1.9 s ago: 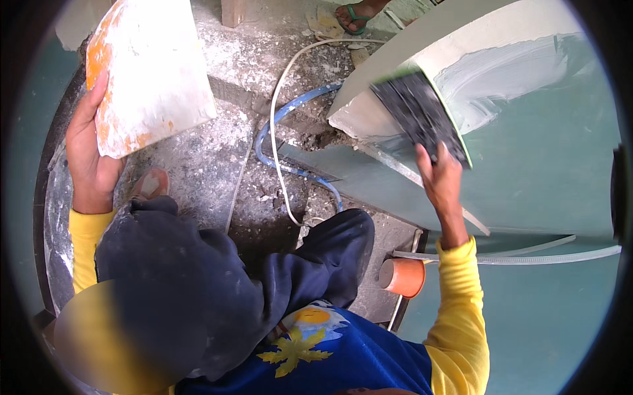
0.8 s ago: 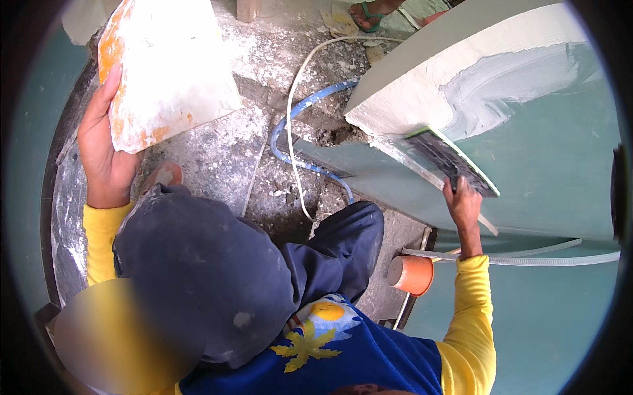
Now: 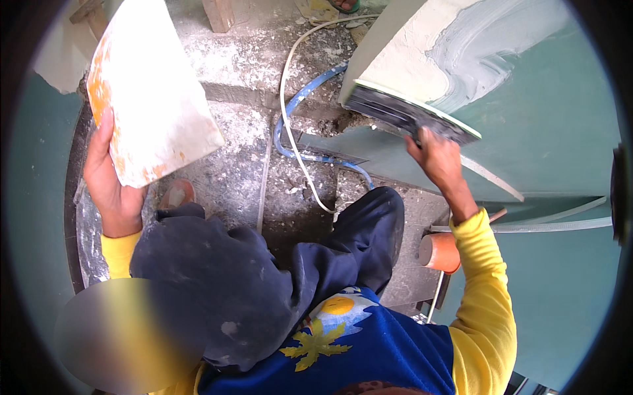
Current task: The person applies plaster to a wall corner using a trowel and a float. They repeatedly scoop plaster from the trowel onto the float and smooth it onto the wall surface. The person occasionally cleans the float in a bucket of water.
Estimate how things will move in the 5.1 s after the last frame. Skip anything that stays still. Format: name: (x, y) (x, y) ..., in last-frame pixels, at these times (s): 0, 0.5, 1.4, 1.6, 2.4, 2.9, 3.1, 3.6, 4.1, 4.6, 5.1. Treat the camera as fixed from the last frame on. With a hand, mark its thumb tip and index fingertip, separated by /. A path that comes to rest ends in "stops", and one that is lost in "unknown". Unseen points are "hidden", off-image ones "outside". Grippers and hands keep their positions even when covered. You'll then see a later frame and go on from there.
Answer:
black trowel with green edge: (410, 112) (460, 139) (412, 139) (394, 125) (425, 107) (463, 66) (546, 113) (344, 115) (398, 124) (399, 141) (447, 138)
plaster-covered orange plastic sheet: (151, 99) (139, 97) (131, 96) (121, 103) (136, 98) (163, 98) (186, 96) (217, 94) (220, 109) (202, 101) (203, 100)
left hand: (104, 117)/(128, 87) (97, 122)/(120, 90) (99, 126)/(118, 96) (89, 133)/(112, 102) (101, 125)/(125, 95) (124, 119)/(145, 98) (147, 117)/(164, 99) (191, 126)/(193, 104) (189, 142)/(192, 119) (172, 133)/(174, 111) (173, 128)/(176, 107)
right hand: (412, 140)/(428, 142) (452, 158)/(463, 161) (411, 163)/(423, 162) (385, 146)/(399, 147) (423, 135)/(434, 143) (452, 99)/(459, 116) (500, 133)/(495, 146) (339, 173)/(366, 185) (371, 162)/(389, 165) (387, 155)/(402, 146) (436, 153)/(445, 157)

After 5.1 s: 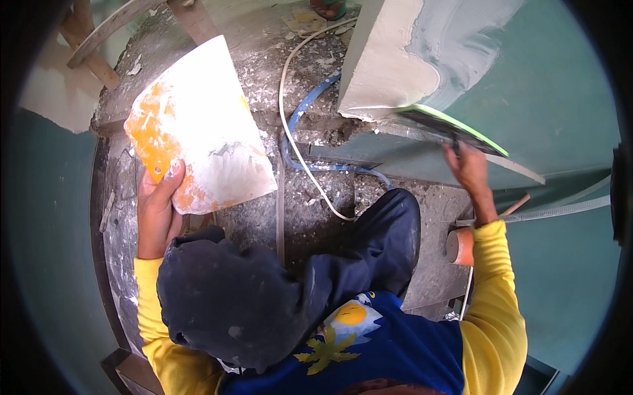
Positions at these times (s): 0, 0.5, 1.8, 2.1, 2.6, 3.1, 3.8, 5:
black trowel with green edge: (453, 129) (382, 131) (389, 126) (408, 88) (396, 93) (475, 100) (414, 81) (442, 95)
left hand: (177, 164)/(178, 143) (166, 173)/(167, 150) (165, 172)/(167, 148) (167, 170)/(171, 147) (169, 169)/(173, 144) (168, 167)/(172, 142) (164, 169)/(163, 142) (161, 166)/(165, 140)
right hand: (444, 148)/(454, 150) (373, 151)/(388, 151) (379, 144)/(395, 145) (399, 119)/(419, 126) (391, 126)/(409, 138) (460, 127)/(464, 142) (404, 114)/(422, 121) (424, 124)/(442, 134)

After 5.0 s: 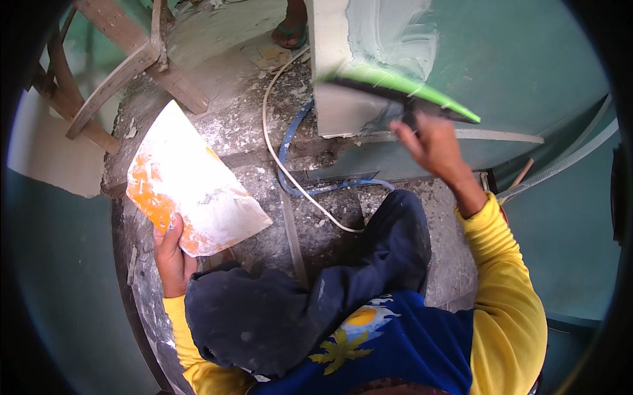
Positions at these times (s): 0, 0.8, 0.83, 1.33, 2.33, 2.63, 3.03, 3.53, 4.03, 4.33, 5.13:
black trowel with green edge: (404, 93) (474, 58) (476, 62) (410, 102) (418, 113) (393, 110) (412, 123) (440, 121) (471, 129) (401, 123) (393, 120)
plaster-covered orange plastic sheet: (192, 186) (191, 188) (191, 188) (195, 184) (192, 185) (197, 184) (199, 183) (203, 182) (203, 178) (195, 186) (196, 183)
right hand: (395, 126)/(415, 129) (446, 94)/(458, 107) (452, 96)/(461, 108) (414, 131)/(429, 141) (425, 138)/(448, 147) (400, 139)/(427, 151) (412, 146)/(433, 157) (441, 145)/(463, 156) (466, 148)/(482, 158) (402, 145)/(418, 143) (395, 142)/(412, 141)

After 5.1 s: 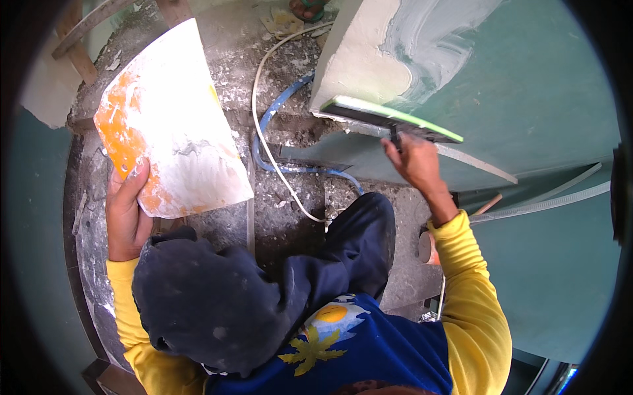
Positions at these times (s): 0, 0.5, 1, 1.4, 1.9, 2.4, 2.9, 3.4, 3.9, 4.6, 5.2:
black trowel with green edge: (392, 119) (374, 123) (380, 127) (384, 107) (459, 99) (415, 115) (421, 133) (406, 123) (425, 142) (413, 137) (394, 138)
right hand: (388, 141)/(404, 145) (364, 142)/(381, 145) (371, 145)/(388, 147) (373, 130)/(391, 136) (448, 131)/(451, 144) (415, 135)/(431, 151) (418, 154)/(432, 174) (403, 142)/(420, 161) (419, 159)/(426, 176) (404, 159)/(406, 175) (389, 157)/(402, 178)

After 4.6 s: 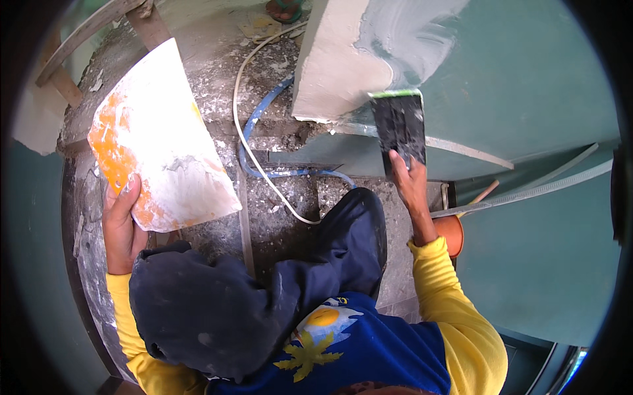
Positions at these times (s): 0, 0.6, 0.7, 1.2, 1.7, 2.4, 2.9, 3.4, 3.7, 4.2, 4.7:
black trowel with green edge: (400, 130) (380, 133) (392, 141) (395, 118) (421, 94) (412, 90) (409, 97) (430, 126) (334, 131) (395, 103) (402, 81)
plaster-covered orange plastic sheet: (162, 144) (161, 146) (161, 146) (160, 145) (165, 141) (164, 140) (167, 138) (177, 138) (192, 146) (214, 162) (201, 160)
left hand: (132, 179)/(136, 155) (128, 182)/(135, 158) (127, 182)/(134, 159) (129, 180)/(135, 156) (136, 180)/(141, 154) (136, 178)/(143, 151) (137, 179)/(143, 151) (152, 176)/(156, 150) (172, 177)/(175, 153) (189, 189)/(192, 166) (176, 188)/(179, 164)
right hand: (392, 153)/(396, 170) (377, 153)/(392, 173) (387, 159)/(401, 179) (390, 143)/(399, 163) (422, 123)/(438, 140) (410, 114)/(410, 134) (399, 120)/(400, 139) (416, 145)/(414, 157) (349, 162)/(376, 174) (391, 132)/(403, 147) (405, 104)/(419, 122)

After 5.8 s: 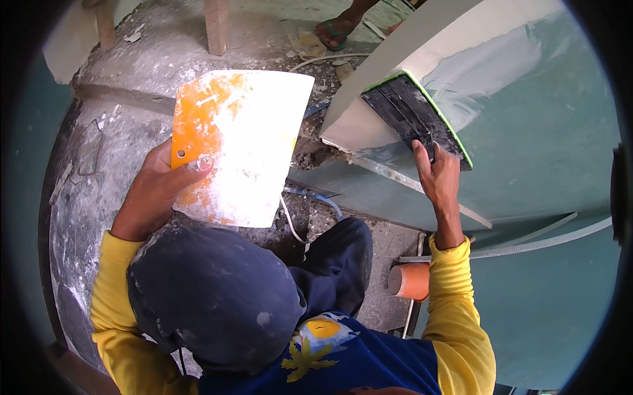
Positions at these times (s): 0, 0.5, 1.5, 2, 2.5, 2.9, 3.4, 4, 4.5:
black trowel with green edge: (416, 119) (453, 140) (420, 105) (386, 150) (417, 119) (432, 129) (425, 124) (420, 124) (435, 131)
plaster-covered orange plastic sheet: (239, 146) (237, 138) (232, 139) (239, 141) (242, 139) (236, 139) (227, 137) stops
left hand: (205, 167)/(212, 141) (204, 163)/(209, 137) (203, 162)/(207, 135) (207, 159)/(211, 132) (209, 158)/(212, 132) (204, 161)/(208, 135) (197, 162)/(200, 136) (194, 157)/(200, 140) (197, 157)/(203, 136)
right hand: (418, 145)/(433, 161) (437, 164)/(430, 179) (408, 121)/(397, 139) (385, 173)/(401, 178) (407, 144)/(422, 153) (421, 157)/(431, 165) (414, 151)/(427, 160) (417, 151)/(416, 157) (421, 157)/(411, 167)

